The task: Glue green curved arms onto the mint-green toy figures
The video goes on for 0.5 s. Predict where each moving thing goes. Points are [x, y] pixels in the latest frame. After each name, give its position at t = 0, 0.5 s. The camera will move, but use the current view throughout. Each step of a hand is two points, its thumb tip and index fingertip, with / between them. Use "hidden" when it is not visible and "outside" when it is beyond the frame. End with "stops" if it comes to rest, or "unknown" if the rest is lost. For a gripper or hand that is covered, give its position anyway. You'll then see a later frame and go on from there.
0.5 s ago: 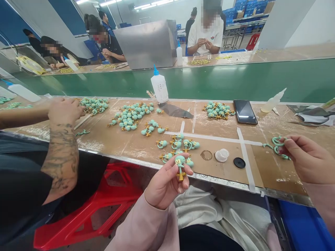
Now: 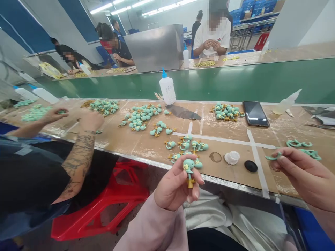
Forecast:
mint-green toy figure: [189, 170] [180, 170]
left hand: [187, 172]/[194, 159] [183, 171]/[186, 161]

